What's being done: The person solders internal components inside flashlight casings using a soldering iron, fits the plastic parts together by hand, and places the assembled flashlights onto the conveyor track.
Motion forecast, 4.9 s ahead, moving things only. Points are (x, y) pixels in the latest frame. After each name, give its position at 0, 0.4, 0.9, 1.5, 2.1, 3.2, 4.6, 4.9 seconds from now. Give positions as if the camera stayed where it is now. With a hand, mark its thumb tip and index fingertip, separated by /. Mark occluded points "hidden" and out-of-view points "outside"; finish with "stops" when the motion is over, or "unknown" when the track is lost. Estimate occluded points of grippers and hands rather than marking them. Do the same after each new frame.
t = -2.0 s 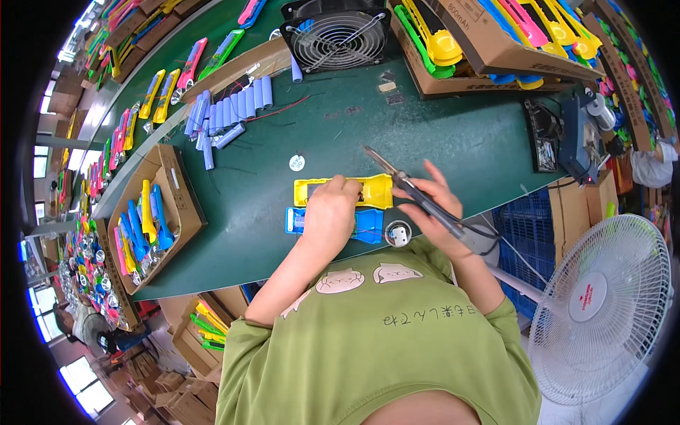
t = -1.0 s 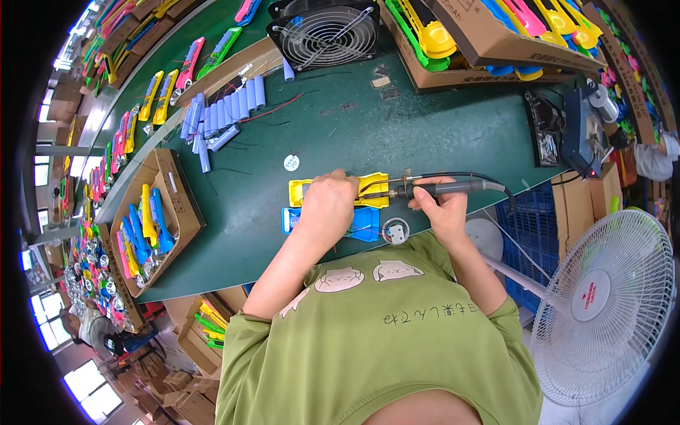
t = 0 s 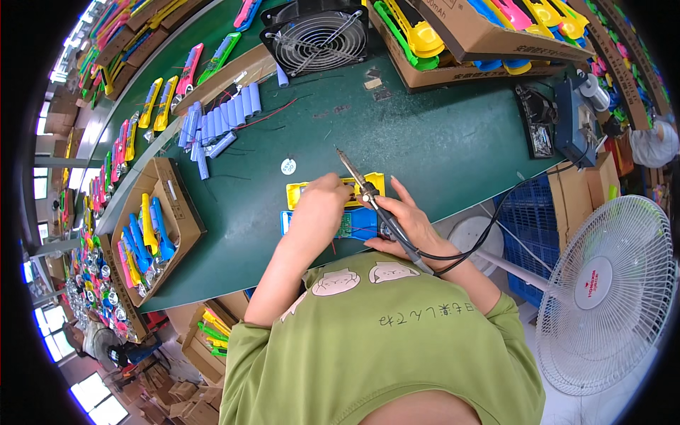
soldering iron: (380, 210) (391, 187) (411, 206) (428, 221) (427, 218) (434, 221) (426, 226) (426, 226)
yellow flashlight cover: (338, 190) (336, 176) stops
blue flashlight body with battery: (334, 223) (336, 206) stops
left hand: (341, 200)/(343, 195) (337, 232)/(345, 224) (343, 231)/(350, 222) (346, 218)/(342, 214) (343, 216)/(340, 213) (315, 238)/(318, 226) (346, 225)/(350, 218) (346, 224)/(350, 217)
right hand: (371, 242)/(371, 200) (380, 216)/(380, 170) (392, 221)/(405, 193) (416, 226)/(422, 211) (412, 222)/(417, 207) (425, 221)/(430, 211) (409, 231)/(415, 219) (415, 225)/(418, 217)

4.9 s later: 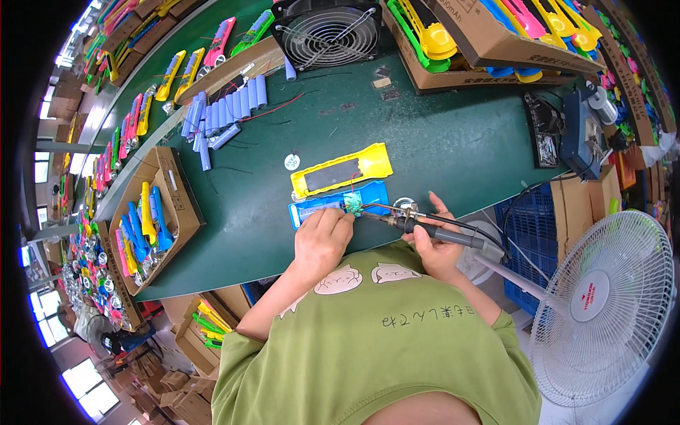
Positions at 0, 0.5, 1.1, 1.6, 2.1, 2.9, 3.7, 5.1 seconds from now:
soldering iron: (427, 229) (452, 221) (499, 198) (511, 170) (510, 187) (603, 150) (654, 145) (410, 181)
yellow flashlight cover: (341, 171) (341, 171) (337, 169) (290, 149) outside (275, 3) stops
blue flashlight body with battery: (338, 205) (339, 206) (341, 204) (317, 167) outside (273, 17) hidden hidden
pink flashlight body with battery: (219, 40) (219, 40) (219, 40) (219, 40) (219, 40) (204, 28) (324, 216) (325, 222)
yellow flashlight cover: hidden hidden hidden hidden hidden hidden (606, 68) (361, 190)
left hand: (347, 224)/(351, 217) (348, 223)/(351, 217) (290, 184)/(293, 168) (276, 199)/(245, 185) (265, 8)/(241, 12) (201, 24)/(191, 9) (304, 214)/(300, 210) (326, 189)/(327, 187)
right hand: (416, 229)/(420, 220) (436, 222)/(440, 207) (489, 194)/(500, 183) (504, 165)/(512, 158) (504, 179)/(513, 171) (595, 143)/(604, 138) (645, 113)/(654, 110) (394, 182)/(394, 178)

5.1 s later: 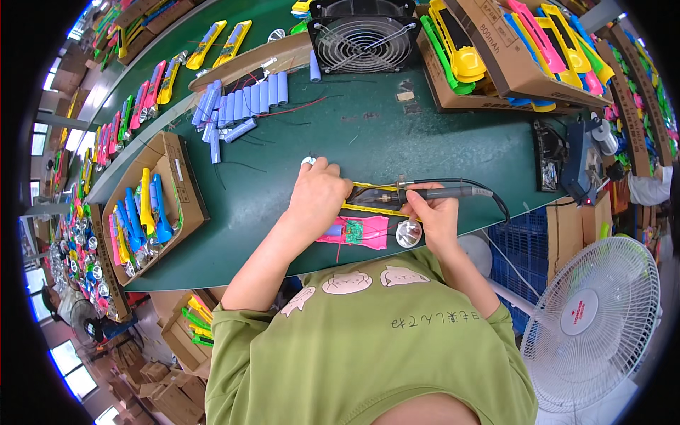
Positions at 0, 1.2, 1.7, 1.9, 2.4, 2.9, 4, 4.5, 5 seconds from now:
soldering iron: (423, 194) (448, 204) (448, 203) (431, 196) (452, 199) (436, 202) (399, 220) (405, 204) (436, 240)
pink flashlight body with battery: (344, 231) (344, 231) (344, 231) (344, 231) (344, 231) (344, 231) (345, 227) (349, 214) (350, 215)
yellow flashlight cover: (374, 199) (378, 200) (379, 196) (364, 195) (351, 196) (351, 197) (351, 196) (353, 182) (357, 183)
left hand: (340, 194)/(341, 193) (336, 193)/(335, 191) (368, 227)/(374, 223) (366, 208)/(371, 204) (361, 199)/(360, 199) (360, 199)/(359, 198) (359, 201)/(359, 195) (349, 236)/(355, 229) (361, 227)/(366, 217)
right hand: (408, 194)/(408, 190) (425, 219)/(440, 195) (424, 215)/(438, 187) (409, 211)/(423, 179) (440, 200)/(443, 189) (427, 200)/(430, 193) (378, 249)/(395, 205) (388, 229)/(399, 184) (415, 240)/(425, 226)

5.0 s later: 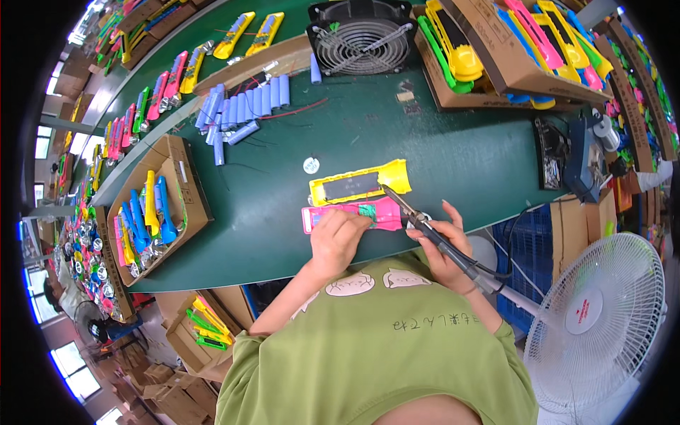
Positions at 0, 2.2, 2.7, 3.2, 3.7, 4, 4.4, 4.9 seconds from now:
soldering iron: (438, 240) (441, 249) (444, 251) (440, 248) (443, 246) (473, 235) (503, 223) (522, 199)
pink flashlight body with battery: (352, 217) (350, 217) (352, 216) (352, 217) (352, 217) (353, 217) (353, 216) (345, 196)
yellow flashlight cover: (359, 184) (359, 184) (359, 184) (359, 184) (359, 184) (359, 184) (356, 183) (332, 180)
left hand: (363, 228)/(368, 218) (302, 247)/(300, 233) (351, 235)/(360, 225) (352, 243)/(361, 230) (354, 243)/(361, 231) (350, 231)/(360, 218) (309, 188)/(315, 173) (314, 219)/(289, 209)
right hand: (416, 240)/(427, 227) (421, 247)/(432, 235) (425, 249)/(435, 238) (422, 247)/(430, 236) (426, 245)/(432, 233) (456, 228)/(464, 218) (494, 212)/(500, 205) (513, 186)/(517, 181)

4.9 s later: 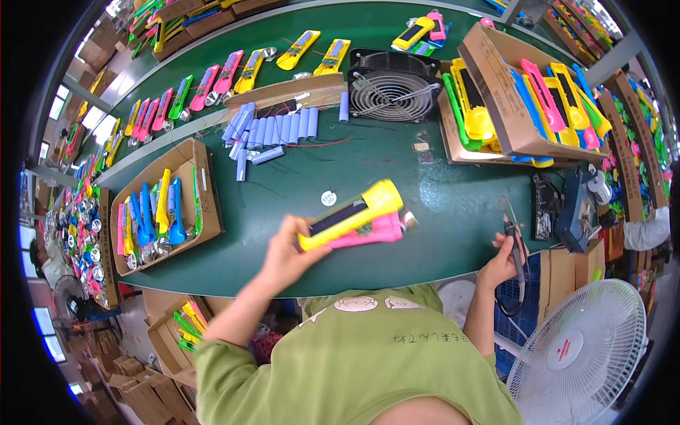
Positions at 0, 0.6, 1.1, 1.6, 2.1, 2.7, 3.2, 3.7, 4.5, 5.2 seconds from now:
soldering iron: (515, 250) (509, 255) (509, 268) (610, 237) (607, 124) (626, 210) (468, 236) (463, 220) (432, 255) (435, 255)
pink flashlight body with battery: (359, 233) (327, 34) (348, 44) (348, 44) (348, 44) (348, 44) (348, 44) (348, 44) hidden hidden
yellow flashlight cover: (348, 216) (317, 29) (339, 39) (339, 39) (339, 39) (339, 39) (339, 39) (339, 39) hidden hidden
yellow flashlight body with battery: (250, 71) (250, 71) (316, 54) (255, 40) (343, 250) (354, 270) stops
blue flashlight cover: hidden hidden hidden hidden hidden (569, 115) (414, 205) (417, 200) (395, 225) (385, 250)
yellow flashlight cover: hidden hidden hidden hidden hidden (569, 159) (413, 227) (409, 234) (403, 219) (452, 204)
left hand: (325, 249)/(304, 235) (320, 49)/(298, 43) (332, 46)/(319, 30) (244, 26)/(239, 13) (317, 241)/(308, 233) (332, 262)/(323, 254) (391, 276)/(405, 266) (369, 250)/(378, 241) (343, 243)/(347, 238) (345, 250)/(345, 247)
right hand: (508, 238)/(512, 233) (507, 250)/(513, 246) (506, 259)/(514, 257) (608, 223)/(617, 220) (590, 105)/(600, 98) (594, 196)/(622, 179) (454, 232)/(471, 220) (444, 226)/(453, 189) (433, 250)/(434, 242) (416, 258)/(420, 243)

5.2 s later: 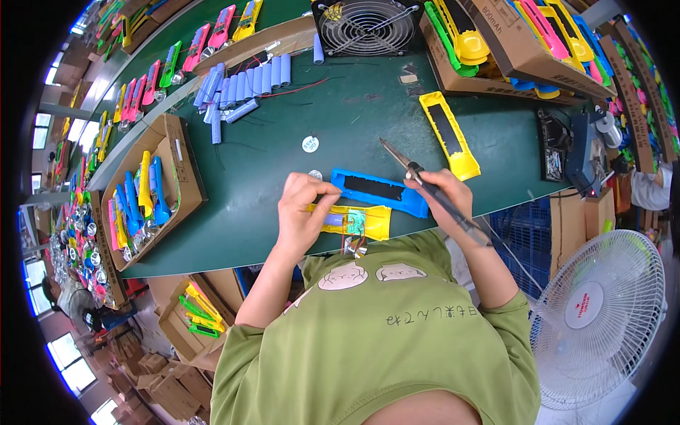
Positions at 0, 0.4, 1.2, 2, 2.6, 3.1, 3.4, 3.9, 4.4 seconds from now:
soldering iron: (436, 193) (436, 197) (418, 185) (441, 202) (442, 202) (418, 195) (454, 200) (438, 193) (452, 202)
blue flashlight cover: (379, 192) (375, 188) (368, 191) (380, 193) (381, 191) (353, 188) stops
left hand: (333, 196)/(332, 193) (331, 183)/(332, 181) (332, 183)/(334, 183) (330, 184)/(332, 183) (357, 223)/(365, 213) (361, 199)/(368, 191) (360, 191)/(361, 189) stops
right hand: (415, 198)/(417, 181) (417, 200)/(424, 185) (403, 184)/(402, 179) (424, 210)/(436, 187) (419, 215)/(436, 182) (398, 205)/(407, 177) (433, 206)/(441, 191) (428, 195)/(429, 186) (438, 202)/(440, 193)

